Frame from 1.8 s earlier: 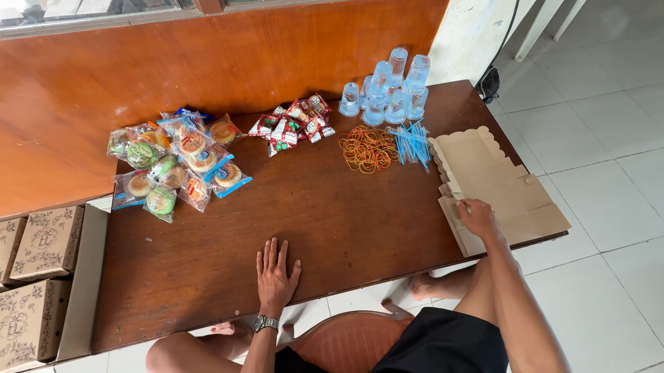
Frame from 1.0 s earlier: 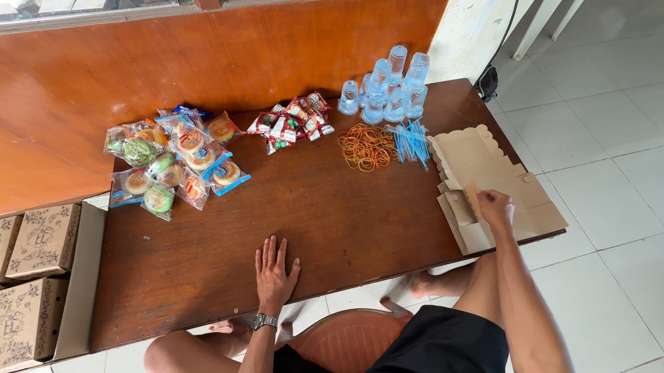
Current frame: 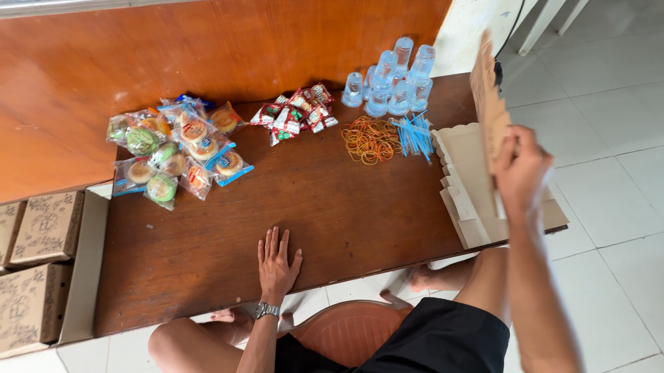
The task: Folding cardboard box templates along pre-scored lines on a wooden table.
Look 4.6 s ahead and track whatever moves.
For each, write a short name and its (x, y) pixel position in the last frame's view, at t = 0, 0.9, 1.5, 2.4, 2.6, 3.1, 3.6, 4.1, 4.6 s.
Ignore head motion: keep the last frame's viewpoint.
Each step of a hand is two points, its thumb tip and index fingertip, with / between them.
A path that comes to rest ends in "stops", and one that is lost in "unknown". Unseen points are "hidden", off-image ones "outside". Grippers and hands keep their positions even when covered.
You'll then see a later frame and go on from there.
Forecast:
brown cardboard box template: (492, 119) (325, 201) stops
left hand: (299, 250)/(286, 230) (297, 250)/(280, 228) (333, 252)/(335, 228) (313, 261)/(309, 240) (309, 262)/(306, 247) (308, 273)/(301, 248) (305, 271)/(297, 248) (300, 259)/(296, 245) (290, 238)/(289, 240)
right hand: (514, 139)/(508, 131) (302, 227)/(302, 218) (365, 238)/(365, 217) (364, 245)/(367, 222) (365, 245)/(364, 226) (368, 257)/(367, 231) (368, 254)/(368, 232) (370, 242)/(369, 230) (375, 223)/(376, 224)

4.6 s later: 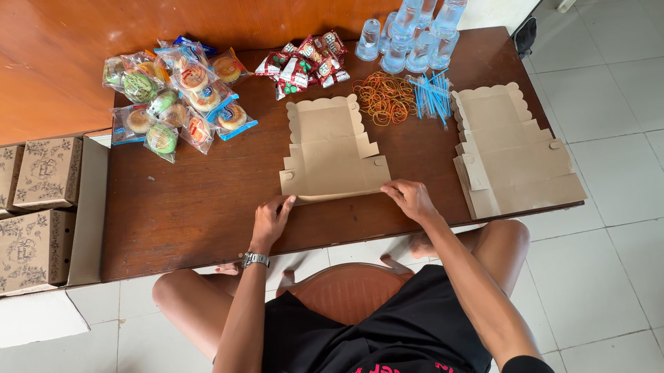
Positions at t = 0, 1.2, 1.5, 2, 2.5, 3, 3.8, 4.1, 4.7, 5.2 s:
left hand: (294, 198)/(293, 200) (356, 201)/(353, 178) (353, 199)/(352, 178) (351, 202)/(350, 182) (353, 200)/(349, 177) (352, 199)/(349, 177) (382, 206)/(376, 184) (373, 207)/(364, 184) (348, 210)/(336, 190) (320, 214)/(303, 195)
right hand: (383, 187)/(384, 188) (376, 179)/(389, 163) (369, 183)/(379, 171) (339, 210)/(342, 185) (342, 213)/(347, 185) (356, 205)/(364, 181) (367, 216)/(366, 183) (366, 212)/(366, 181) (355, 208)/(366, 180) (355, 207)/(366, 180)

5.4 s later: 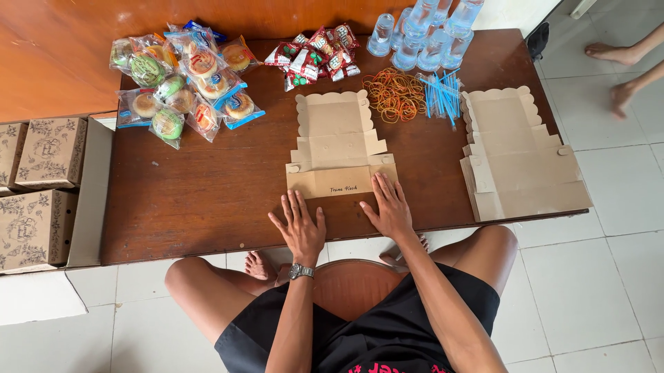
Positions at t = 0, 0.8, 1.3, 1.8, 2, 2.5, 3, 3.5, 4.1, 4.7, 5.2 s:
brown cardboard box template: (337, 148) (338, 151) (338, 155) (339, 156) (339, 155) (335, 157) (333, 158) (334, 161) stops
left hand: (319, 210)/(298, 191) (326, 205)/(324, 190) (326, 204)/(320, 194) (325, 204)/(321, 195) (325, 205)/(321, 195) (308, 215)/(306, 197) (299, 214)/(293, 190) (297, 215)/(292, 190) (300, 213)/(302, 190) stops
right hand: (360, 204)/(372, 177) (362, 201)/(369, 184) (365, 199)/(369, 186) (365, 199)/(369, 188) (365, 199)/(369, 188) (376, 202)/(377, 186) (380, 203)/(381, 179) (381, 206)/(382, 182) (380, 205)/(380, 183) (378, 204)/(379, 182) (375, 214)/(377, 185)

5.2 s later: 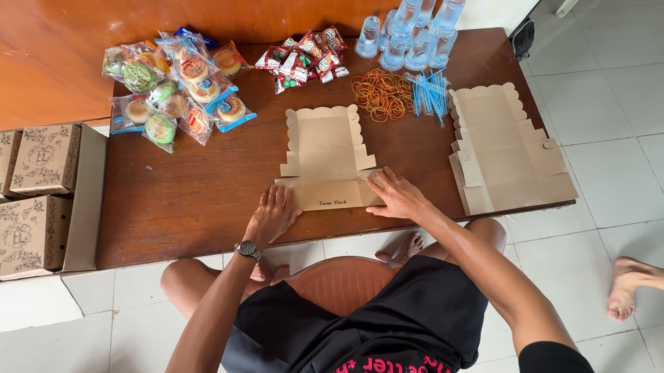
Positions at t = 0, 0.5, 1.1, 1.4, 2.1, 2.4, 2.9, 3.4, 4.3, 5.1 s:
left hand: (299, 210)/(290, 189) (298, 217)/(291, 193) (285, 196)/(287, 190) (282, 186)/(285, 186) (281, 175)/(277, 189) (282, 169)/(277, 181) (281, 167)/(272, 173) (281, 168)/(269, 175) (284, 172)/(276, 177) (307, 177)/(280, 175)
right hand: (368, 211)/(369, 183) (373, 198)/(370, 179) (371, 192)/(377, 182) (369, 192)/(373, 175) (374, 165)/(379, 168) (372, 161)/(378, 163) (372, 160)/(382, 154) (372, 164)/(379, 160) (373, 172)/(363, 164) (353, 172)/(361, 164)

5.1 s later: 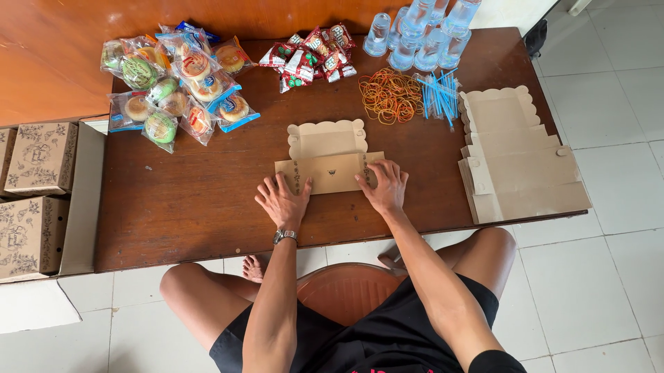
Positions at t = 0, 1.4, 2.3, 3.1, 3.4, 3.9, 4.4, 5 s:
left hand: (310, 180)/(283, 178) (332, 189)/(310, 166) (337, 196)/(309, 166) (331, 198)/(311, 169) (319, 196)/(309, 168) (310, 196)/(309, 166) (303, 200)/(308, 168) (304, 197)/(308, 168)
right hand: (358, 176)/(367, 168) (347, 183)/(355, 160) (337, 192)/(354, 161) (354, 194)/(354, 160) (357, 193)/(355, 161) (362, 194)/(355, 163) stops

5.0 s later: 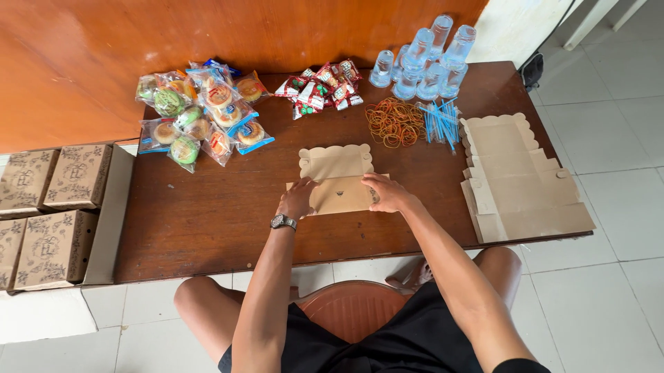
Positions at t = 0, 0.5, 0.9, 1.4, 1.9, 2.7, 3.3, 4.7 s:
brown cardboard box template: (338, 182) (338, 181) (338, 183) (337, 182) (338, 183) (339, 184) (341, 198) (338, 201)
left hand: (313, 214)/(317, 187) (301, 216)/(315, 188) (288, 216)/(312, 189) (293, 208)/(312, 189) (320, 214)/(317, 189) (336, 209)/(339, 174) (351, 243)/(350, 223) (352, 243)/(350, 224)
right hand: (372, 211)/(362, 183) (381, 208)/(365, 181) (390, 205)/(366, 181) (392, 201)/(365, 182) (372, 206)/(364, 183) (357, 203)/(354, 173) (359, 241)/(355, 222) (343, 186)/(329, 145)

